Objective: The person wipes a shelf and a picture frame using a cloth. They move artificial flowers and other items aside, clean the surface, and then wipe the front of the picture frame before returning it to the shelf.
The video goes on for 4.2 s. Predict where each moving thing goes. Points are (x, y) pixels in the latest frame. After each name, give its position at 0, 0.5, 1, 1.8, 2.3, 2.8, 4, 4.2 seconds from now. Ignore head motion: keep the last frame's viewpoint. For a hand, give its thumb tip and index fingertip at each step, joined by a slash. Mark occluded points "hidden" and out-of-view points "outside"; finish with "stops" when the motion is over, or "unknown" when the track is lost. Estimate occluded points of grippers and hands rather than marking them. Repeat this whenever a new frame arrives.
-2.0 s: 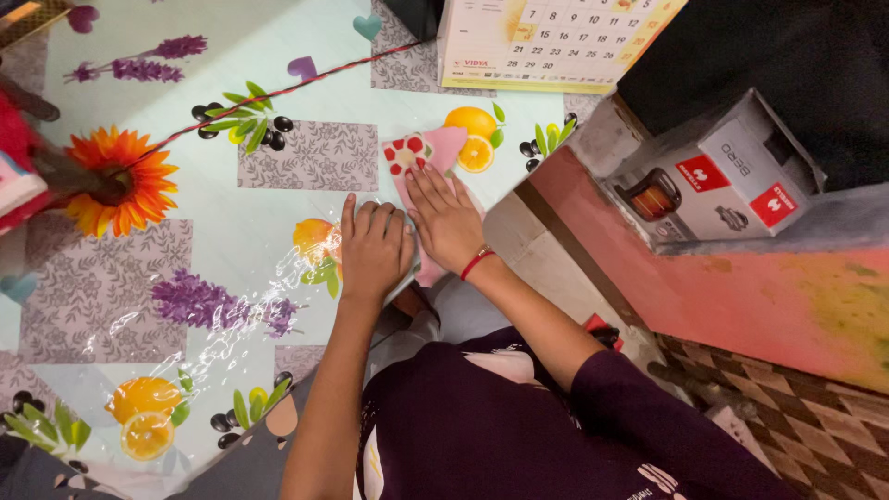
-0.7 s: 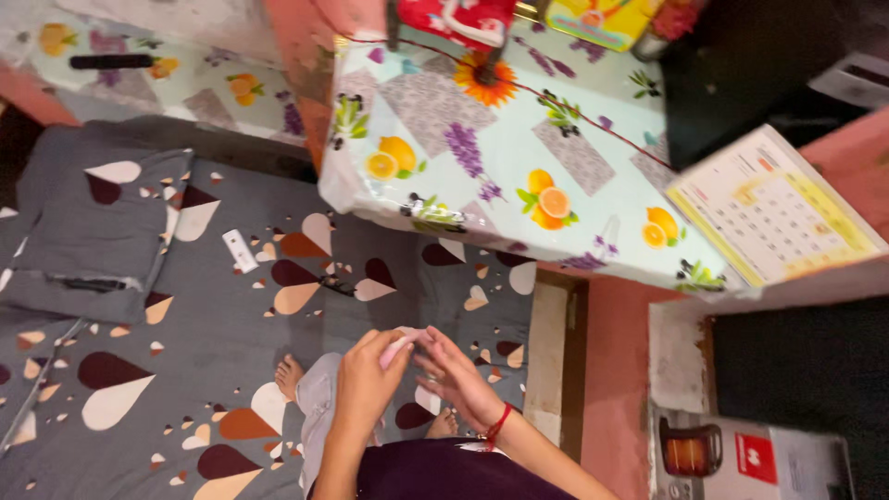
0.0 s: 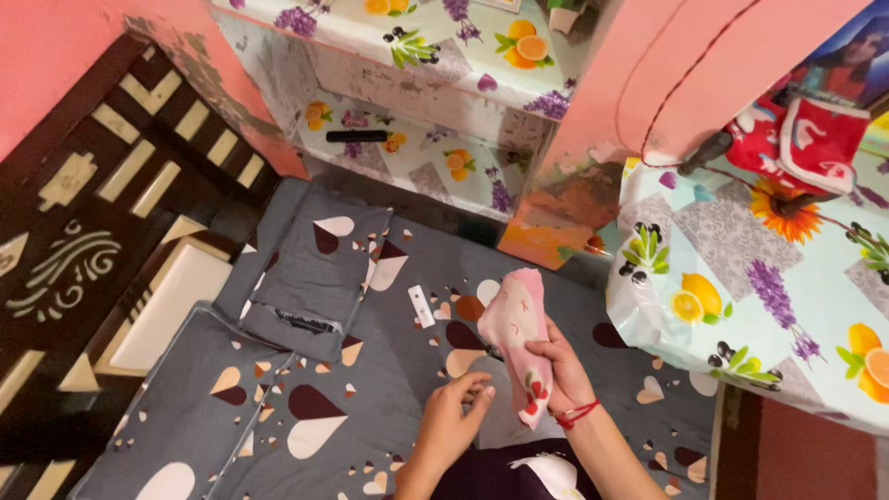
pink miffy cloth: (518, 340) (466, 206) outside outside outside outside outside outside
artificial yellow flowers in a small white pot: hidden outside outside outside outside (527, 18) (562, 4) (562, 4)
left hand: (493, 388)/(489, 375) (403, 248)/(408, 247) (343, 134)/(356, 145) outside outside outside (282, 5)/outside (266, 10)/outside
right hand: (529, 345)/(525, 308) (482, 223)/(487, 197) outside (452, 22)/outside outside (470, 77)/(494, 63) (399, 8)/(399, 4) (335, 8)/(333, 0)

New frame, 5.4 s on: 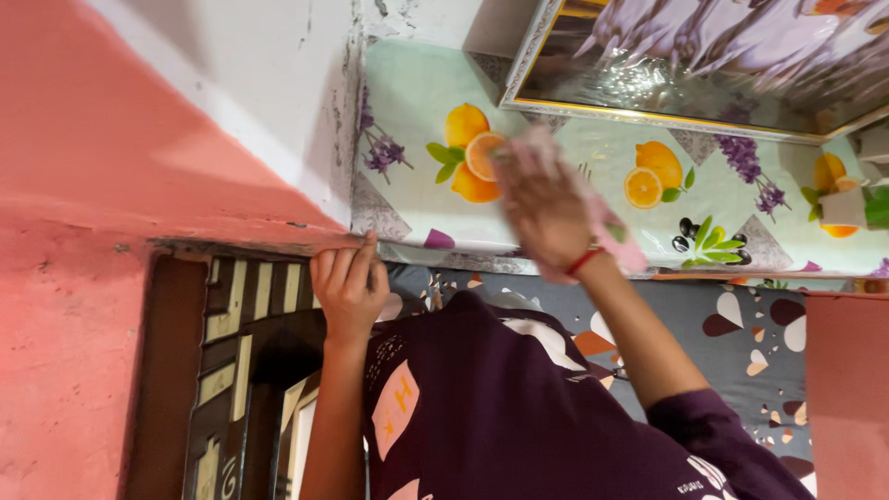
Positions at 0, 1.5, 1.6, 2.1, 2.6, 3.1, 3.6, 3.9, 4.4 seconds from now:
pink miffy cloth: (567, 201) (558, 204) (612, 205) (543, 210) (456, 169) (460, 170) (632, 216) (512, 213) (442, 169)
left hand: (367, 254)/(370, 232) (368, 260)/(373, 241) (365, 262)/(371, 240) (462, 255)/(407, 186) (462, 258)/(399, 188) (464, 252)/(401, 187) (458, 243)/(398, 185) (448, 250)/(398, 186) (451, 250)/(395, 186)
right hand: (510, 204)/(500, 158) (510, 196)/(501, 151) (579, 194)/(585, 148) (489, 246)/(479, 198) (401, 171)/(375, 124) (402, 162)/(386, 110) (596, 202)/(608, 159) (459, 247)/(442, 200) (395, 151)/(388, 101)

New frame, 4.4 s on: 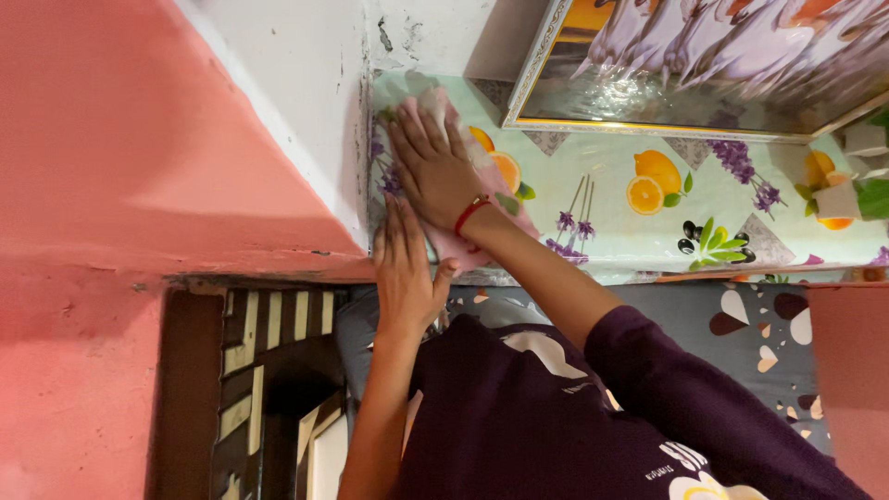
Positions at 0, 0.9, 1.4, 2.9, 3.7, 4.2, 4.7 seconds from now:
pink miffy cloth: (451, 181) (447, 169) (434, 168) (641, 220) (640, 219) (500, 197) (509, 202)
framed picture of white horses: (702, 58) (702, 58) (702, 58) (702, 58) (725, 63) (720, 57) (730, 33)
left hand: (459, 258)/(402, 200) (460, 257)/(406, 200) (463, 257)/(402, 202) (460, 255)/(405, 200) (519, 86)/(514, 67) (538, 61)/(537, 58) (559, 29)/(540, 31)
right hand: (400, 167)/(392, 121) (417, 139)/(430, 97) (388, 160)/(383, 109) (628, 200)/(656, 165) (625, 211)/(648, 171) (459, 191)/(466, 142) (473, 205)/(480, 154)

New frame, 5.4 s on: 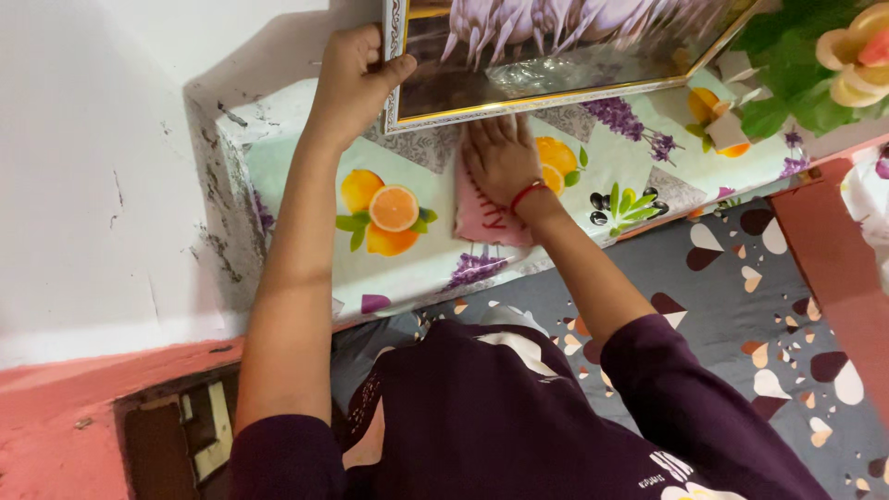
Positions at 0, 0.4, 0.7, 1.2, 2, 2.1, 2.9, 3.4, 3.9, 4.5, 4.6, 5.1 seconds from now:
pink miffy cloth: (489, 192) (435, 209) (530, 180) (477, 210) (568, 200) stops
artificial yellow flowers in a small white pot: (813, 86) (813, 86) (813, 86) (813, 86) (834, 76) (843, 65) (796, 103) (757, 85) (823, 96) (776, 122) stops
framed picture of white horses: (556, 44) (557, 45) (554, 48) (545, 50) (548, 38) (548, 38) (548, 38) (548, 38) (546, 58) (532, 43) (490, 62) (608, 442)
left hand: (415, 59)/(404, 64) (412, 58)/(410, 50) (409, 56)/(408, 53) (399, 67)/(399, 58) (380, 124)/(351, 105) (383, 170)/(344, 140) (375, 188)/(319, 148) (374, 188)/(316, 149) (407, 87)/(377, 44) (362, 85)/(340, 75) (329, 139)/(298, 123) outside
right hand: (467, 149)/(471, 113) (387, 177)/(389, 134) (498, 135)/(507, 102) (428, 179)/(429, 133) (713, 129)/(815, 126) (712, 130)/(816, 117) (699, 139)/(748, 107) (642, 138)/(679, 107) (692, 157)/(737, 135) (706, 205)/(776, 183) (730, 204)/(787, 192) (748, 328)/outside

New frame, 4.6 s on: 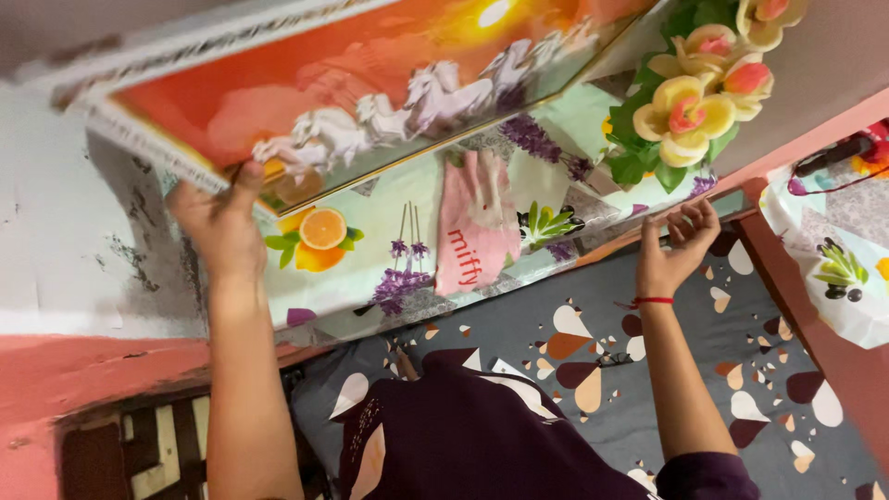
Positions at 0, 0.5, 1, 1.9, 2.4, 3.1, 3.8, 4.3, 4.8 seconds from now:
pink miffy cloth: (476, 222) (476, 222) (476, 222) (476, 222) (476, 222) (456, 238) (369, 276) (308, 279) (382, 253)
framed picture of white horses: (382, 97) (433, 387) outside (381, 360) (335, 346) (308, 359) (253, 377) stops
left hand: (256, 166)/(229, 153) outside outside (385, 359)/(389, 343) (372, 300)/(363, 288) (366, 308)/(358, 297) (304, 332)/(273, 316) (288, 334)/(275, 318) (313, 287)/(271, 258)
right hand: (650, 218)/(699, 204) (559, 299)/(807, 367) (511, 488)/(488, 482) (485, 349)/(483, 319) (534, 369)/(536, 349) (460, 261)/(468, 221) (375, 298)/(361, 260) (314, 291)/(296, 250) (396, 264)/(385, 220)

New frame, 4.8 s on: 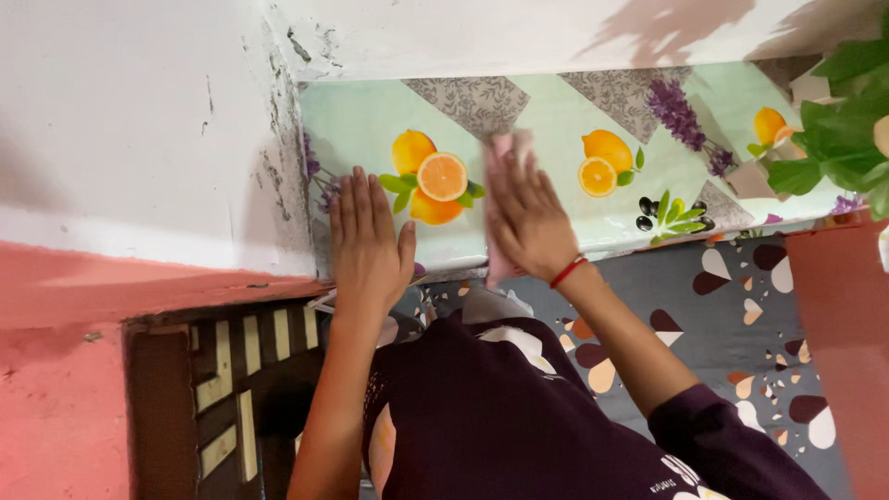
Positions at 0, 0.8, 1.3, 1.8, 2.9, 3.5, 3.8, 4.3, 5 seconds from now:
pink miffy cloth: (511, 206) (386, 155) (503, 158) (389, 164) (432, 189) (591, 150) (509, 170) (614, 152) (607, 178)
left hand: (409, 222)/(370, 180) (402, 195)/(354, 171) (388, 197)/(355, 174) (381, 197)/(357, 174) (374, 199)/(356, 178) (380, 198)/(364, 168) (390, 201)/(365, 167) (384, 201)/(360, 168) (376, 205)/(359, 175)
right hand: (497, 217)/(498, 166) (354, 163)/(342, 117) (476, 151)/(480, 105) (361, 171)/(334, 122) (398, 187)/(388, 137) (570, 130)/(585, 79) (484, 161)/(479, 121) (601, 126)/(617, 82) (586, 159)/(598, 111)

